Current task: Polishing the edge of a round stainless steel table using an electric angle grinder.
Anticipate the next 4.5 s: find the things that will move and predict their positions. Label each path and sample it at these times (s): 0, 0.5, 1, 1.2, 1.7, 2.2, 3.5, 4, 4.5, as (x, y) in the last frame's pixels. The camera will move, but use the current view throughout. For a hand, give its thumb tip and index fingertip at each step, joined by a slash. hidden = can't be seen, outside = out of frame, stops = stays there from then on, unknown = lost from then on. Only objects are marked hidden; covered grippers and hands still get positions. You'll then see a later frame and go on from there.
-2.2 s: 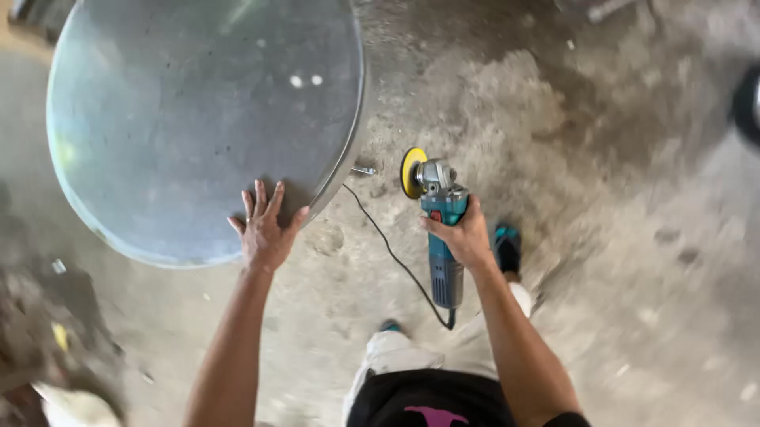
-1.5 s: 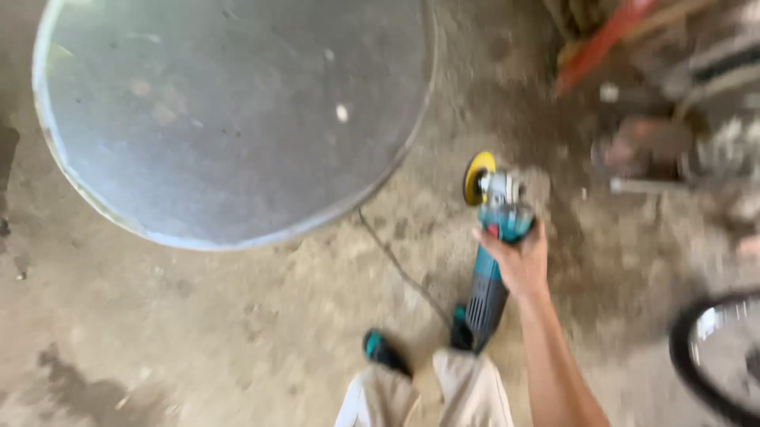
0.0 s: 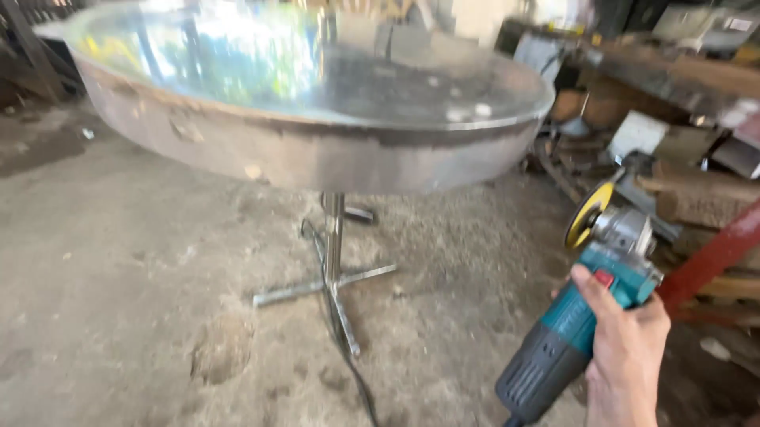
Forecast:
teal angle grinder with yellow disc: (588, 302) (587, 282) (586, 290) (596, 263) (629, 207) (636, 213) (632, 246) (651, 259) (654, 274)
right hand: (582, 273)/(598, 267) (570, 272)/(583, 263) (565, 270)/(590, 256) (568, 248)/(621, 234) (595, 195)/(658, 205) (591, 201)/(656, 206) (575, 249)/(673, 238) (590, 264)/(699, 247) (602, 280)/(713, 261)

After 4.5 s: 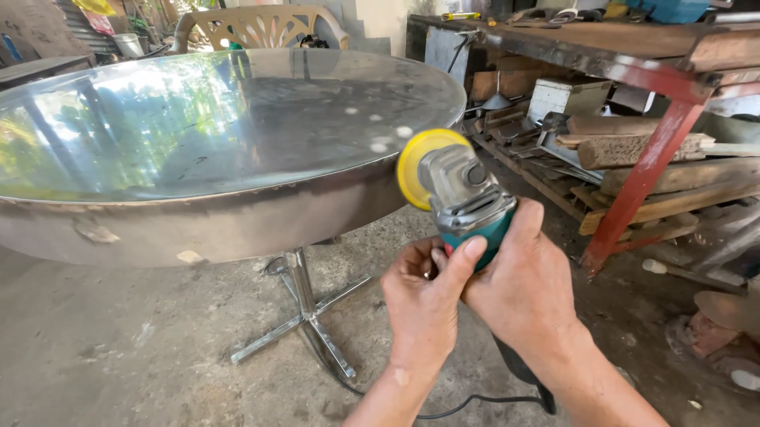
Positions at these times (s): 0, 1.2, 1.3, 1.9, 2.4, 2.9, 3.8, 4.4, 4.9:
teal angle grinder with yellow disc: (477, 235) (470, 305) (471, 305) (446, 243) (436, 244) (439, 242) (446, 236) (454, 221) (403, 260)
left hand: (473, 245)/(461, 245) (480, 316)/(459, 302) (482, 312)/(464, 295) (439, 240)/(437, 231) (420, 249)/(423, 238) (421, 248)/(428, 241) (429, 236)/(435, 232) (440, 221)/(445, 222) (387, 270)/(397, 260)
right hand: (443, 250)/(516, 213) (442, 325)/(498, 268) (453, 340)/(477, 284) (425, 271)/(437, 235) (413, 280)/(425, 236) (413, 284)/(427, 238) (426, 274)/(437, 227) (438, 259)/(445, 218) (393, 305)/(399, 252)

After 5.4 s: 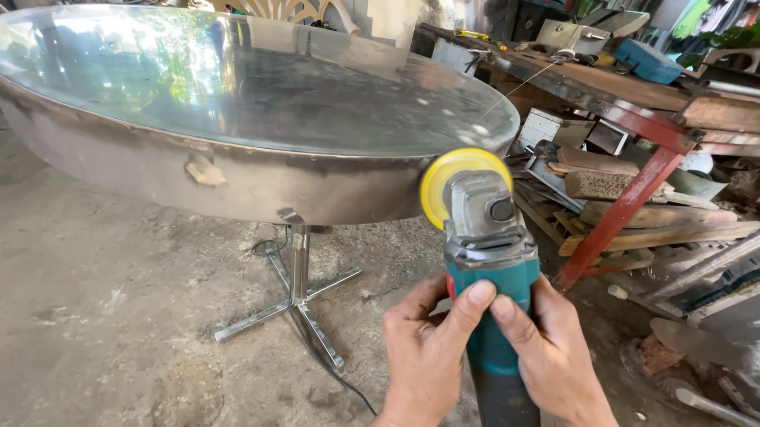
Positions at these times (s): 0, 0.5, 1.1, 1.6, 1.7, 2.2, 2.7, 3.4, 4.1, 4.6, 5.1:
teal angle grinder with yellow disc: (493, 287) (490, 284) (506, 282) (475, 294) (469, 295) (477, 293) (424, 295) (487, 272) (519, 243) (528, 225) (544, 231)
left hand: (482, 291)/(479, 278) (479, 294)/(476, 273) (489, 289)/(488, 272) (460, 308)/(459, 287) (454, 309)/(455, 285) (455, 306)/(458, 287) (401, 312)/(409, 289) (469, 278)/(469, 275) (511, 241)/(504, 239) (534, 219)/(521, 223) (549, 227)/(537, 228)
right hand: (500, 301)/(491, 272) (500, 307)/(492, 270) (509, 301)/(501, 266) (483, 317)/(478, 278) (476, 322)/(472, 278) (478, 316)/(476, 276) (425, 325)/(428, 276) (494, 285)/(485, 266) (529, 249)/(507, 231) (537, 228)/(511, 217) (556, 237)/(530, 222)

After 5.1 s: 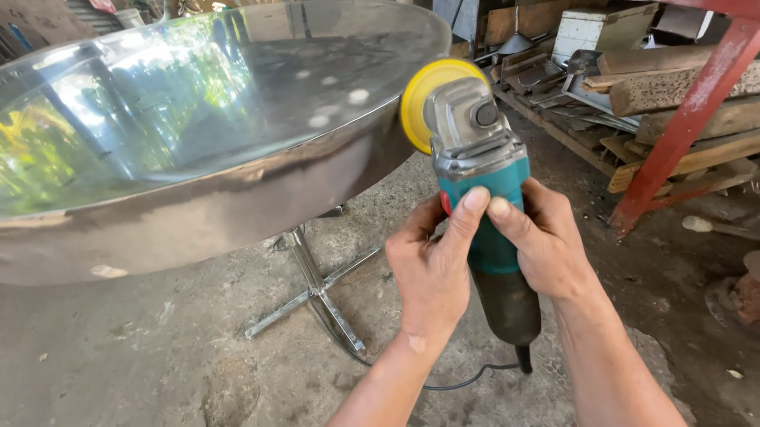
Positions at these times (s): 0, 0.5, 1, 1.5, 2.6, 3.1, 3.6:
teal angle grinder with yellow disc: (484, 199) (463, 222) (406, 264) (409, 267) (497, 267) (533, 261) (524, 284)
round stainless steel pedestal table: (226, 128) (226, 128) (226, 128) (226, 128) (203, 120) (172, 128) (226, 142)
left hand: (474, 198)/(474, 197) (440, 229)/(447, 223) (381, 280)/(397, 256) (376, 283)/(397, 259) (169, 243)/(203, 242) (211, 207)/(228, 229) (361, 211)/(365, 196)
right hand: (498, 206)/(482, 185) (469, 234)/(466, 210) (412, 286)/(420, 246) (406, 290)/(414, 247) (504, 257)/(489, 230) (577, 299)/(534, 242) (560, 245)/(526, 223)

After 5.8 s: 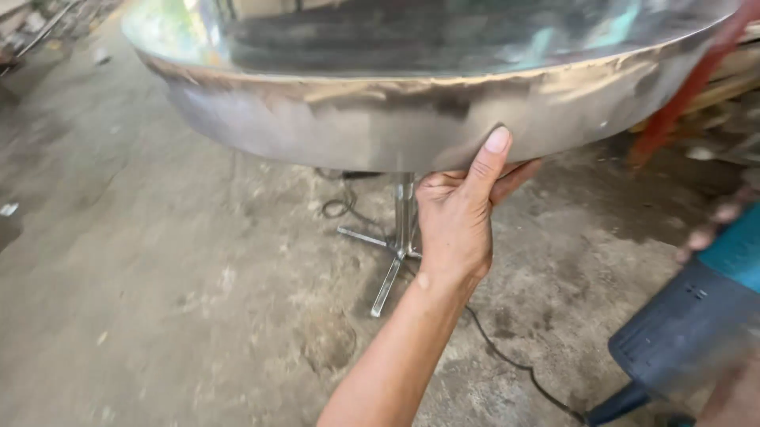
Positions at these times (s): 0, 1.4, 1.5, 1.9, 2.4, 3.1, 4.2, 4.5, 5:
teal angle grinder with yellow disc: (718, 273) (743, 163) (742, 164) (752, 167) (736, 172) (751, 163) outside outside outside
round stainless steel pedestal table: (416, 47) (441, 56) stops
left hand: (496, 132)/(512, 126) (759, 159)/(730, 152) (753, 162)/(729, 155) outside/(741, 163) (754, 186)/(725, 166) (750, 174)/(729, 155) outside/(740, 191) outside outside/(755, 203)
right hand: outside/(719, 223) outside/(716, 146) outside/(714, 148) outside/(717, 148) outside/(707, 155) outside/(716, 149) outside/(726, 176) outside outside/(746, 185)

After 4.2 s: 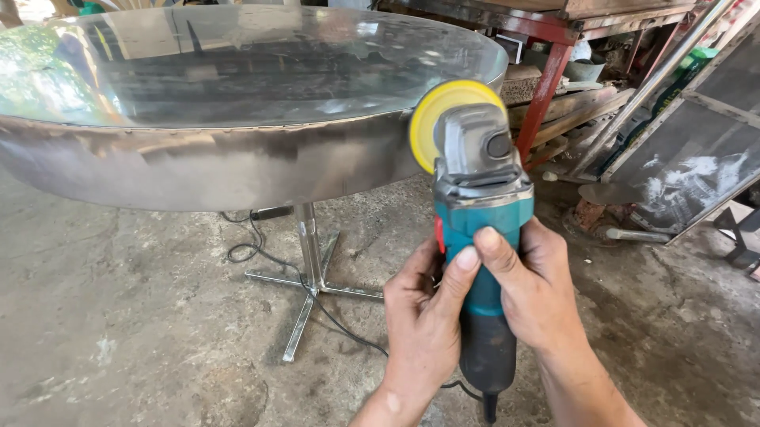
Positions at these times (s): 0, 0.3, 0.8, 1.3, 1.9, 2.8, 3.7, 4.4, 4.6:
teal angle grinder with yellow disc: (482, 231) (504, 223) (485, 242) (474, 245) (358, 261) (456, 246) (373, 263) (350, 266) (360, 266)
left hand: (471, 253)/(472, 227) (490, 242)/(490, 218) (469, 272)/(474, 242) (457, 275)/(464, 236) (348, 304)/(358, 268) (433, 271)/(443, 233) (335, 298)/(363, 253) (314, 307)/(349, 259) (323, 303)/(356, 257)
right hand: (488, 233)/(465, 213) (513, 213)/(492, 201) (484, 246)/(468, 224) (476, 251)/(466, 229) (338, 295)/(355, 244) (464, 243)/(451, 217) (365, 266)/(382, 241) (350, 272)/(369, 241) (346, 272)/(363, 243)

